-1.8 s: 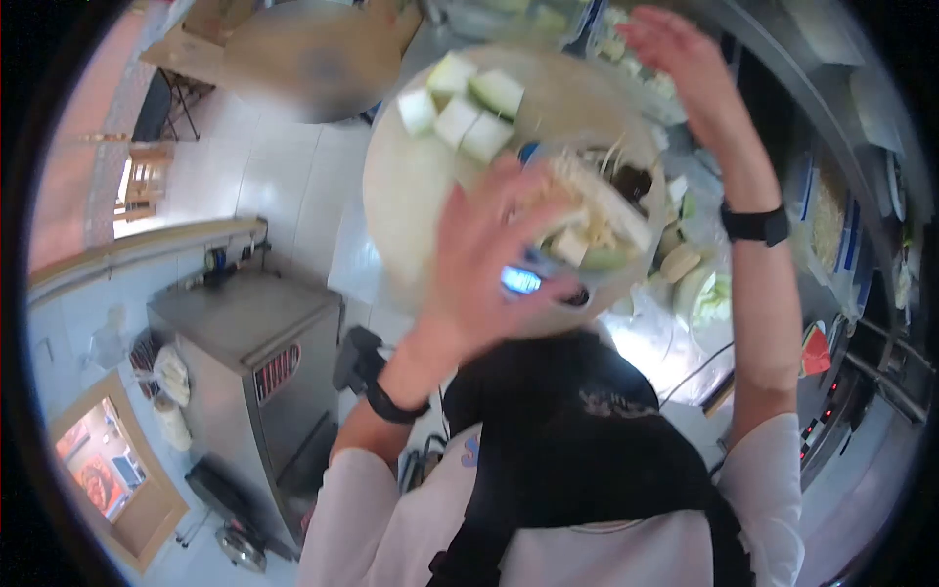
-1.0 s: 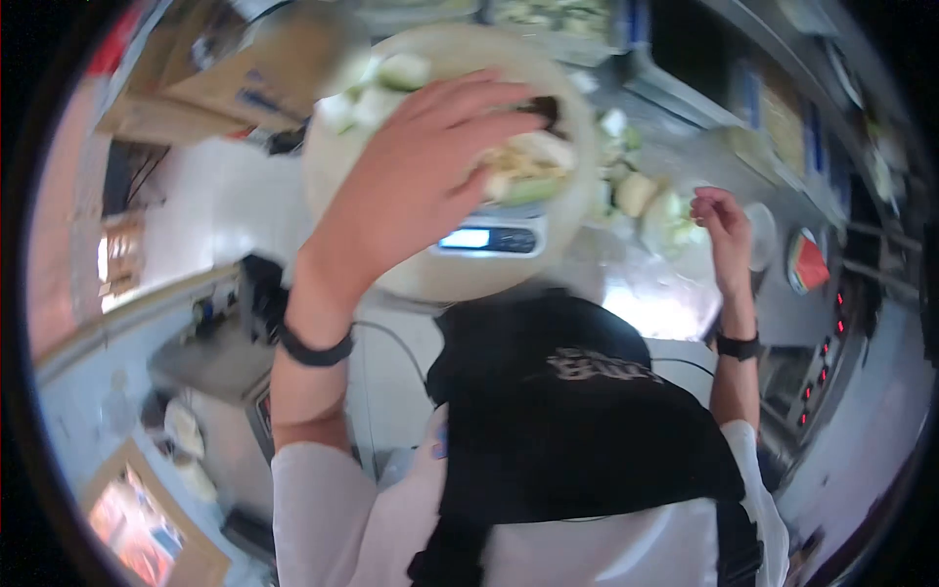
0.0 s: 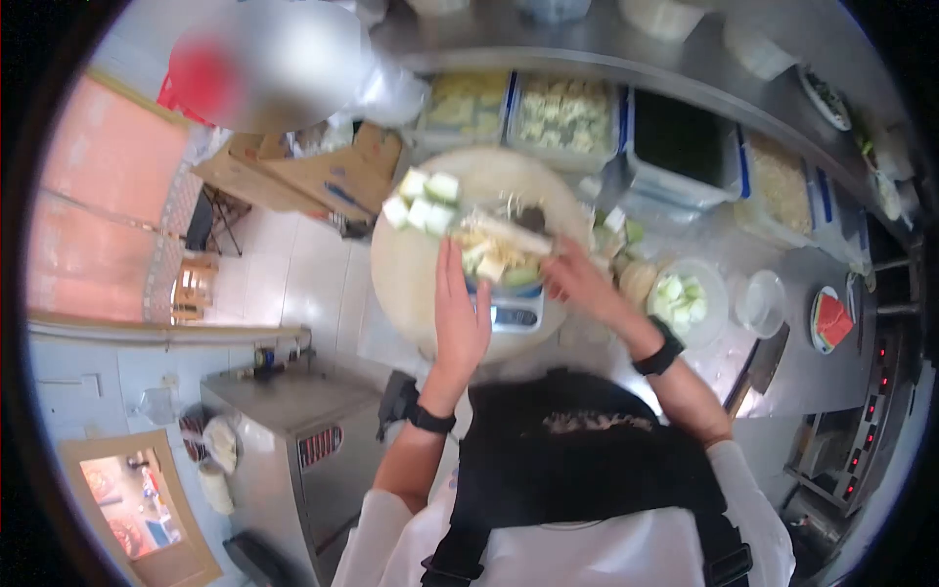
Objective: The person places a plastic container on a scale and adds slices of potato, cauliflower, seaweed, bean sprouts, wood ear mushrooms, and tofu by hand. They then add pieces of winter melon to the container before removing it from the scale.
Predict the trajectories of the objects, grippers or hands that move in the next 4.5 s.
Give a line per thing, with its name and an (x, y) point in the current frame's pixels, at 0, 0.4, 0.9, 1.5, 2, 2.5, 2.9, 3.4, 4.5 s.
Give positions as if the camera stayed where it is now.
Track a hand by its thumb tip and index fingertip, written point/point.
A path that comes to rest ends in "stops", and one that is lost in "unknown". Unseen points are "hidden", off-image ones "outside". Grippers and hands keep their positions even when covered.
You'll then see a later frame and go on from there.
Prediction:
plastic tub of mixed vegetables with enoki and tofu: (503, 249) (525, 244) (728, 373) (729, 357) stops
clear round plastic container: (760, 302) (760, 302) (760, 302) (760, 302) (768, 300) (789, 300) (668, 262) (492, 255) (492, 255)
spare clear plastic container: hidden hidden hidden hidden (764, 307) (777, 309) (787, 310) stops
left hand: (480, 283)/(454, 244) (527, 280)/(507, 234) (643, 350)/(661, 331) (667, 359)/(670, 354) (634, 336)/(638, 329) (440, 406)/(446, 398) (377, 358)/(383, 358) (366, 354)/(384, 352) (405, 358)/(392, 351)
right hand: (545, 267)/(549, 239) (565, 263)/(565, 241) (755, 397)/(755, 372) (775, 347)/(775, 351) (785, 313)/(785, 321) (805, 315)/(805, 321) (717, 277)/(706, 260) (555, 281)/(555, 267) (719, 376)/(710, 373)

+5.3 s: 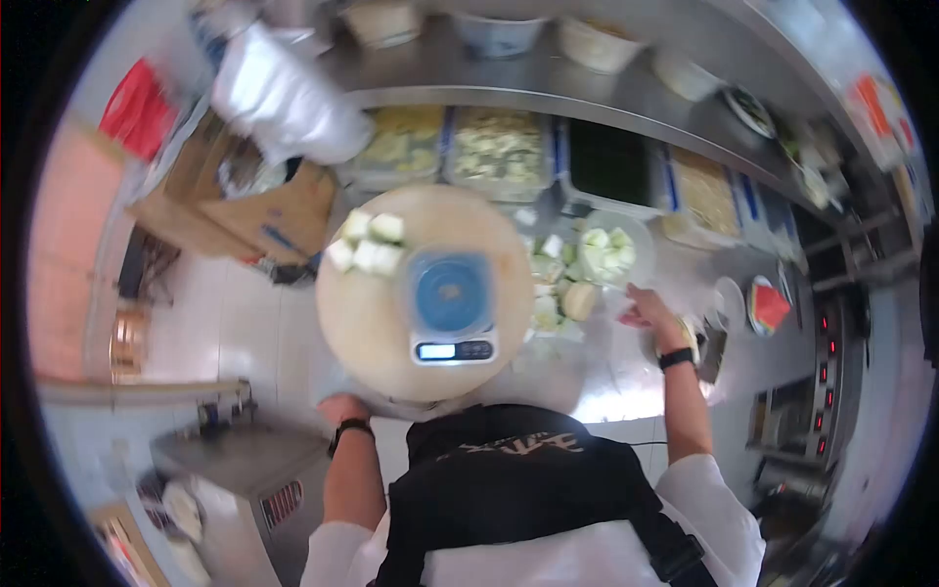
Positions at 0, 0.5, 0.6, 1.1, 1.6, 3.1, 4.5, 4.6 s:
handful of potato slices: hidden hidden hidden hidden hidden (435, 175) (470, 296) (470, 296)
left hand: (353, 404)/(335, 399) (318, 404)/(335, 404) (318, 403)/(333, 404) (319, 403)/(331, 403) (315, 396)/(325, 399) (319, 402)/(334, 405) stops
right hand: (628, 287)/(627, 296) (414, 158)/(411, 152) (396, 159)/(396, 151) (399, 161)/(396, 147) (408, 180)/(401, 176) (416, 191)/(416, 191) (480, 138)/(484, 132) (474, 144)/(476, 134)

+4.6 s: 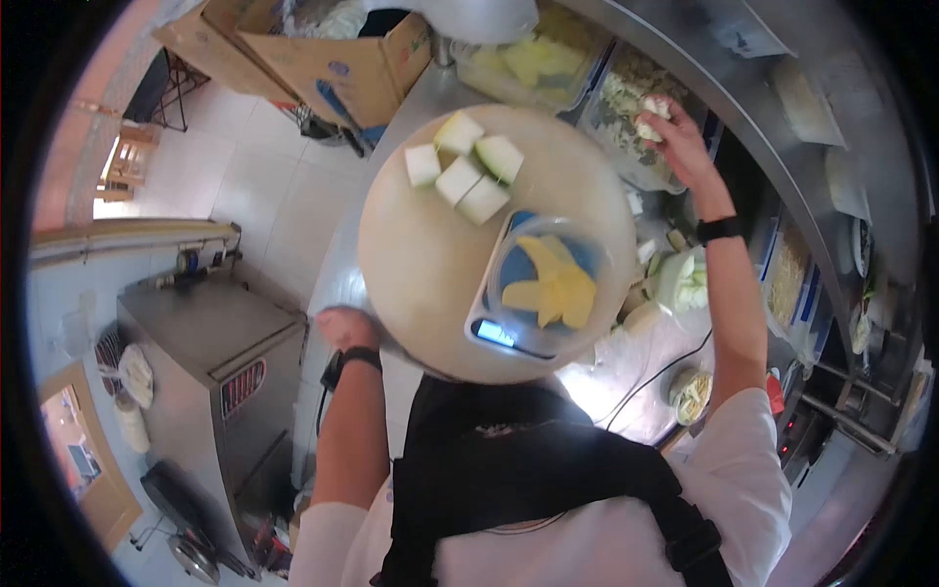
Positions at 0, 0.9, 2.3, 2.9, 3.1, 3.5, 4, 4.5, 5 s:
handful of cauliflower florets: (651, 117) (528, 273) stops
bunch of seaweed strips: hidden hidden (760, 206) (811, 268) (587, 272) (557, 278) (557, 278) (558, 278) (569, 306)
left hand: (321, 311)/(335, 316) (346, 316)/(330, 309) (361, 325)/(378, 331) (356, 340)/(374, 336) stops
right hand: (646, 115)/(647, 101) (670, 260)/(662, 245) (770, 210)/(767, 201) (873, 303)/(859, 271) (631, 315)/(625, 275) (689, 296)/(669, 289) (764, 228)/(765, 215) (602, 270)/(596, 251) (698, 306)/(676, 295)

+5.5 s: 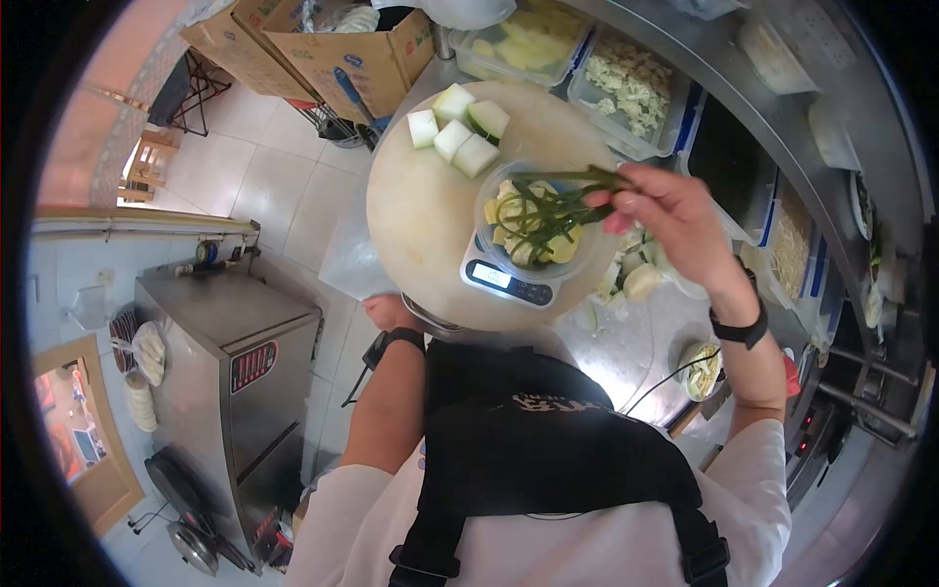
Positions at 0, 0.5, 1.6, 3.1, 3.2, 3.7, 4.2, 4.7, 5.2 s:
plastic tub of mixed vegetables with enoki and tofu: (700, 370) (700, 370) (700, 370) (700, 370) (700, 370) (700, 370) (700, 370) (702, 365) (744, 406)
bunch of seaweed strips: (550, 210) (535, 221) (574, 214) (542, 217) stops
handful of winter melon pieces: hidden hidden hidden (707, 238) (683, 229) (555, 213) stops
left hand: (363, 300)/(377, 301) (365, 299)/(382, 302) (563, 240)/(559, 216) (470, 314)/(480, 309) (476, 317)/(490, 309) (508, 348)/(521, 349) (620, 376)/(632, 376) (671, 384)/(674, 376) (735, 377)/(738, 377)
right hand: (613, 200)/(593, 189) (762, 153)/(740, 153) (668, 235)/(683, 222) (715, 218)/(706, 213) (693, 214)/(683, 206) (663, 271)/(660, 257) (755, 393)/(756, 393) (721, 382)/(720, 375) (776, 416)/(772, 402)

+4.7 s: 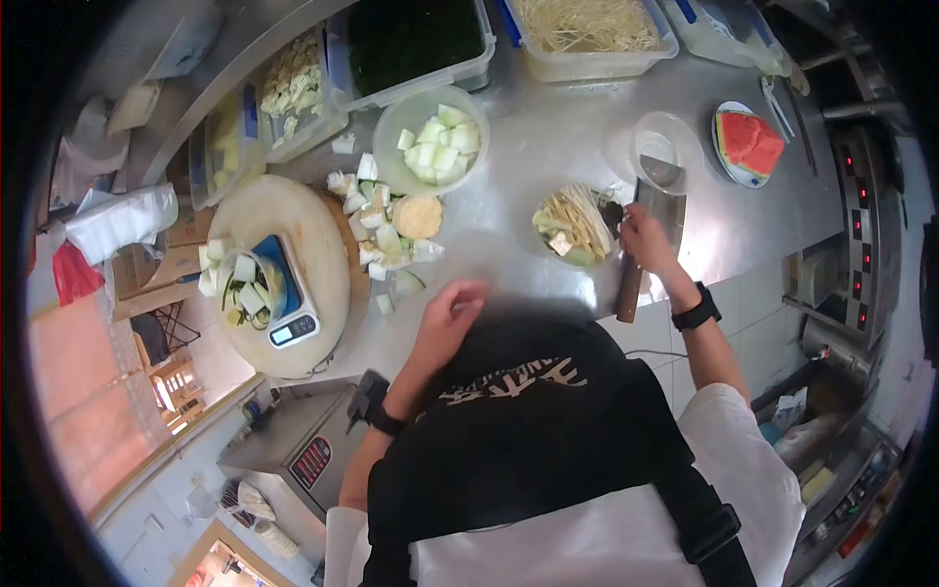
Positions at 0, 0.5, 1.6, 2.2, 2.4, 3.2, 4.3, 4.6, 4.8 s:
plastic tub of mixed vegetables with enoki and tofu: (578, 225) (509, 291) (466, 404) (474, 449) (480, 449) (491, 334) (557, 222) stops
left hand: (480, 304)/(485, 288) (381, 304)/(484, 260) (333, 396)/(473, 367) (362, 477)/(437, 372) (334, 481)/(440, 370) (371, 313)/(440, 318) (398, 334)/(412, 324) (390, 370)/(396, 359) (405, 386)/(410, 376)
right hand: (626, 223)/(624, 214) (578, 282)/(567, 256) (422, 533)/(402, 501) (430, 512)/(398, 497) (439, 504)/(417, 509) (498, 320)/(497, 263) (597, 32)/(585, 15) (572, 25)/outside (598, 37)/(585, 9)

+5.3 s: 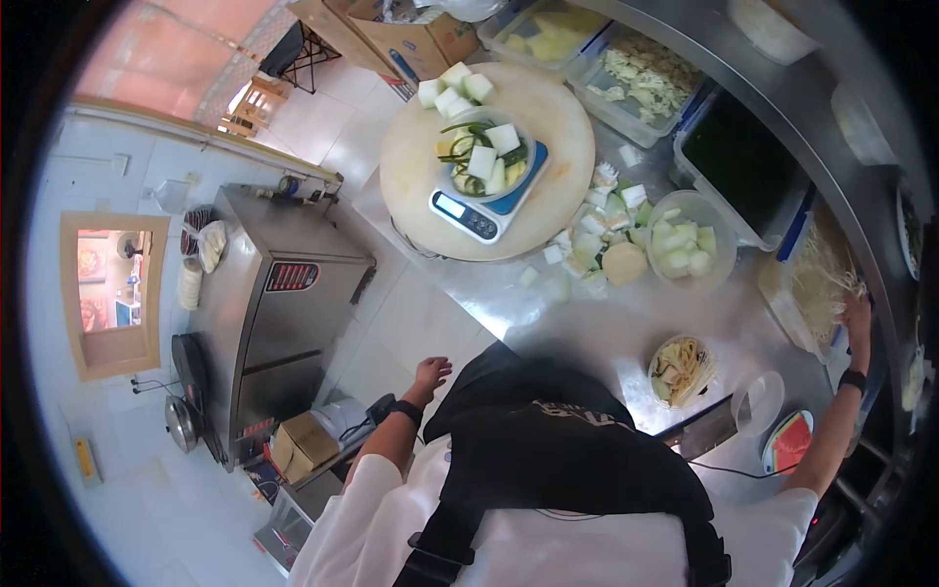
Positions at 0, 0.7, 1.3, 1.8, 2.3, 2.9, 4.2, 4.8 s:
plastic bowl of winter melon cubes: (687, 244) (687, 244) (687, 244) (687, 244) (687, 244) (687, 244) (616, 348) (530, 317)
handful of bean sprouts: (847, 288) (864, 294) (723, 154) (485, 154) (487, 163) stops
pinch of bean sprouts: hidden hidden hidden hidden hidden hidden (849, 301) (479, 137)
left hand: (441, 359)/(447, 359) (412, 287)/(417, 284) (420, 144)/(427, 118) (394, 131)/(421, 109) (447, 89)/(468, 81) (454, 139)/(468, 109) (582, 341)/(573, 346) (377, 213)/(386, 210)
right hand: (843, 293)/(845, 293) (862, 302)/(860, 312) (683, 147)/(688, 139) (462, 153)/(474, 118) (460, 158)/(450, 132) (790, 211)/(786, 196) (847, 297)/(839, 299) (491, 140)/(496, 125)

